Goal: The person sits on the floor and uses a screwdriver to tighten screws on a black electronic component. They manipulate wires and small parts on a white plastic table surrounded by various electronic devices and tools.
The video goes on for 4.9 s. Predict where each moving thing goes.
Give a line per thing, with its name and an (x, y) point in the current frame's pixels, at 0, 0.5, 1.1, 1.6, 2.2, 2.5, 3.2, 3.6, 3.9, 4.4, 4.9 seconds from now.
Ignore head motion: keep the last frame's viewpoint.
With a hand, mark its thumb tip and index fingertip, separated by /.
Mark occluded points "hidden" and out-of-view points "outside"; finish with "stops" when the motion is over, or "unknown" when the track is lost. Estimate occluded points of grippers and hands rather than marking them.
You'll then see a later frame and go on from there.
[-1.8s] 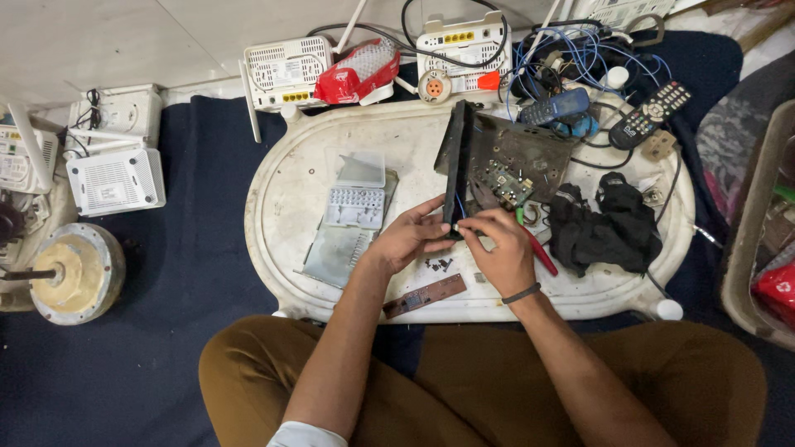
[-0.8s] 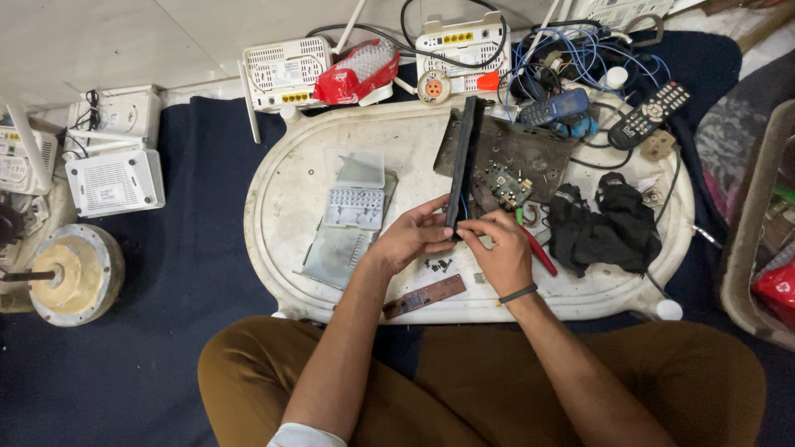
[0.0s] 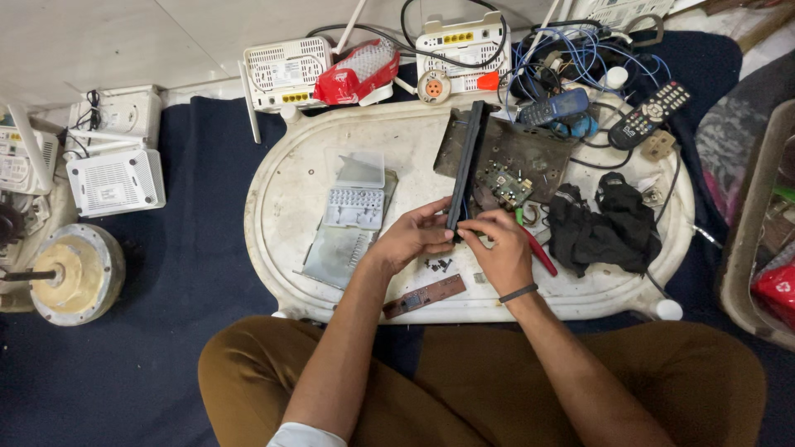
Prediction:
right hand: (461, 234)/(463, 222) (461, 233)/(464, 222) (464, 232)/(465, 222) (464, 235)/(463, 223) (463, 233)/(463, 222) (464, 235)/(464, 226) (476, 223)/(477, 213) (474, 221)/(478, 211) (473, 224)/(474, 216) (476, 223)/(479, 216) (498, 214)/(503, 210)

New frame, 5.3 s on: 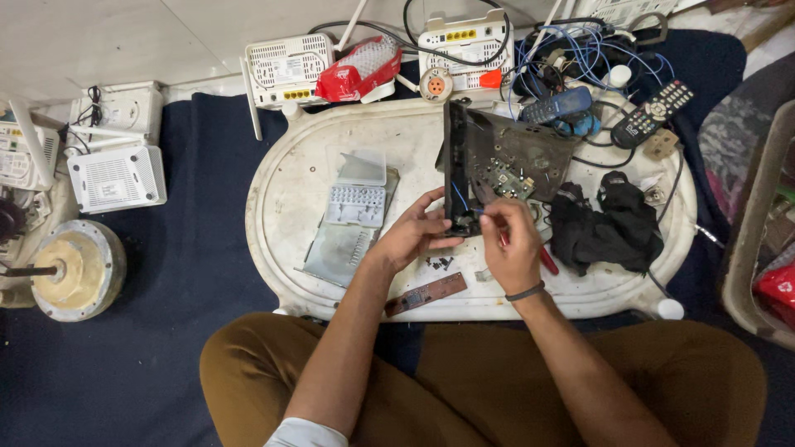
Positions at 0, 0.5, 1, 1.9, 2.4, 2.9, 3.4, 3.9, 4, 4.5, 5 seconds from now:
long black plastic panel: (456, 168) (456, 168) (454, 171) (446, 169) (439, 166) (440, 168) (437, 164) (435, 171) (431, 171) (436, 166) (439, 165)
right hand: (485, 217)/(491, 212) (475, 223)/(478, 215) (468, 227)/(469, 219) (462, 236)/(462, 228) (465, 235)/(463, 224) (463, 231)/(462, 222) (462, 233)/(460, 224) (470, 234)/(451, 219) (469, 237)/(450, 220) (465, 237)/(453, 220) (466, 229)/(461, 217)

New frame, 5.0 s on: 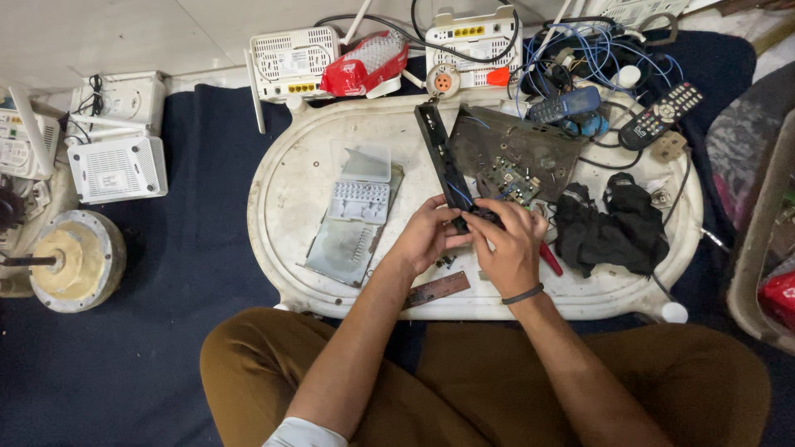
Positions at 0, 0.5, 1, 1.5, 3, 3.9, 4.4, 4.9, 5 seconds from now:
long black plastic panel: (445, 163) (451, 168) (462, 167) (470, 166) (458, 183) (456, 176) (451, 179) stops
green-handled screwdriver: (525, 211) (525, 211) (525, 211) (525, 211) (525, 211) (521, 213) (543, 212) (492, 224) (487, 227)
red-handled pliers: (548, 255) (548, 255) (548, 255) (548, 255) (548, 255) (507, 232) (504, 229) (511, 220) (511, 220)
left hand: (455, 211)/(458, 196) (459, 213)/(459, 200) (464, 219)/(460, 205) (466, 219)/(465, 207) (431, 228)/(431, 216) (466, 227)/(463, 207) (494, 270)/(501, 243) (466, 220)/(469, 210) (457, 211)/(461, 200)
right hand: (471, 229)/(466, 216) (474, 226)/(473, 216) (473, 227)/(478, 220) (475, 227)/(480, 224) (462, 264)/(463, 254) (508, 230)/(523, 225) (522, 220)/(533, 219) (484, 228)/(493, 211) (478, 234)/(485, 215)

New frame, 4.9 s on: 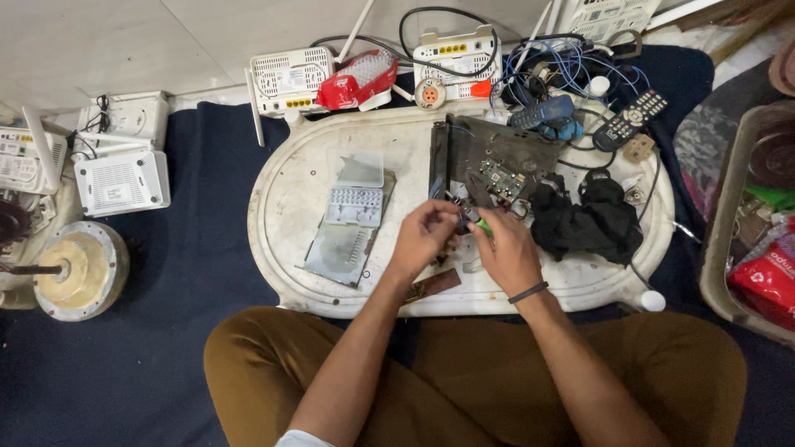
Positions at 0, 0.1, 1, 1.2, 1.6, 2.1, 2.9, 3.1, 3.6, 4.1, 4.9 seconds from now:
long black plastic panel: (439, 176) (439, 176) (439, 176) (439, 176) (439, 176) (444, 181) (419, 189) stops
green-handled screwdriver: (479, 223) (475, 227) (476, 217) (477, 214) (478, 224) (467, 231) (463, 239) (460, 241) (464, 237) (459, 242) (460, 242)
left hand: (455, 221)/(458, 212) (447, 212)/(450, 202) (433, 198)/(440, 193) (399, 189)/(399, 180) (419, 220)/(422, 209) (433, 239)/(432, 224) (432, 246)/(431, 234) (433, 245)/(432, 238) (431, 244)/(429, 237) (424, 241)/(430, 237) (431, 235)/(432, 223)
right hand: (472, 227)/(480, 212) (467, 233)/(473, 215) (474, 227)/(471, 203) (478, 222)/(474, 210) (464, 233)/(469, 219) (450, 249)/(463, 224) (453, 245)/(461, 235) (452, 246)/(462, 242) (450, 249)/(462, 231) stops

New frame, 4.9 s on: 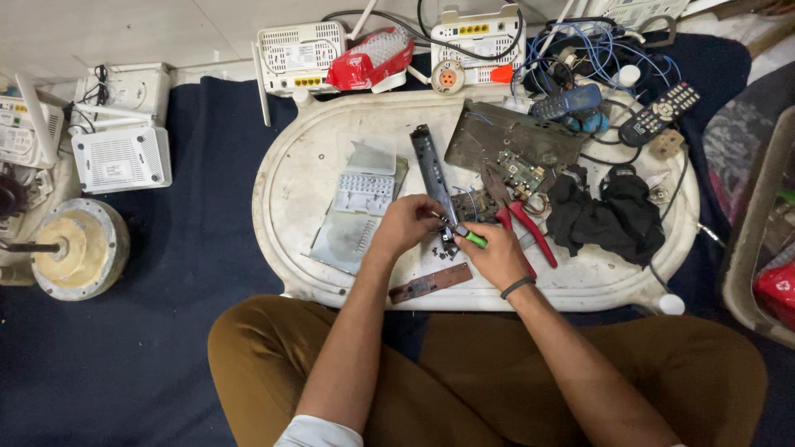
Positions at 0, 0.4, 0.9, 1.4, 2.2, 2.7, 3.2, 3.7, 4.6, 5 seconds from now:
green-handled screwdriver: (468, 235) (469, 235) (470, 233) (498, 212) (486, 210) (477, 214) (479, 212) (479, 209) (487, 205) (471, 214)
left hand: (438, 225)/(439, 213) (443, 231)/(444, 218) (451, 233)/(441, 218) stops
right hand: (458, 240)/(465, 224) (457, 241)/(464, 225) (458, 245)/(462, 221) (489, 215)/(488, 205) (482, 218)/(481, 200) (475, 220)/(475, 201) (472, 220)/(483, 205) (469, 218)/(479, 202) (481, 217)/(478, 192) (466, 226)/(466, 212)

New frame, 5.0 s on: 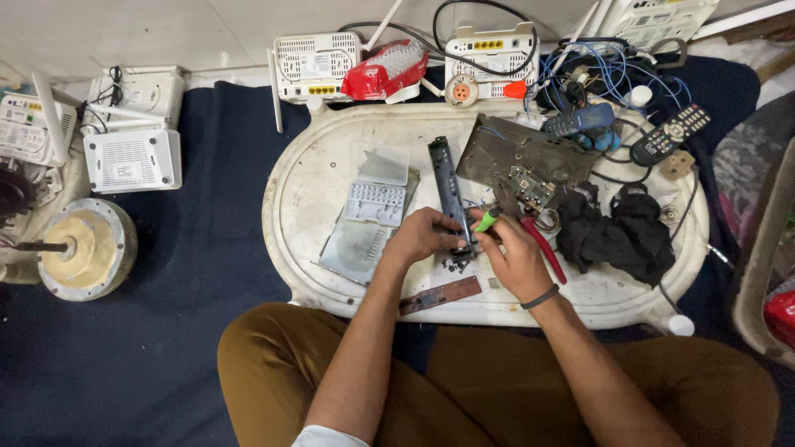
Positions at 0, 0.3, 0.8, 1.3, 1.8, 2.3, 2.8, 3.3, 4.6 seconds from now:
right hand: (479, 235)/(479, 222) (472, 238)/(472, 223) (459, 239)/(485, 233) (465, 238)/(469, 222) (469, 236)/(465, 215) (472, 234)/(470, 220) (481, 231)/(476, 213) (482, 232)/(479, 213) (461, 242)/(493, 239)

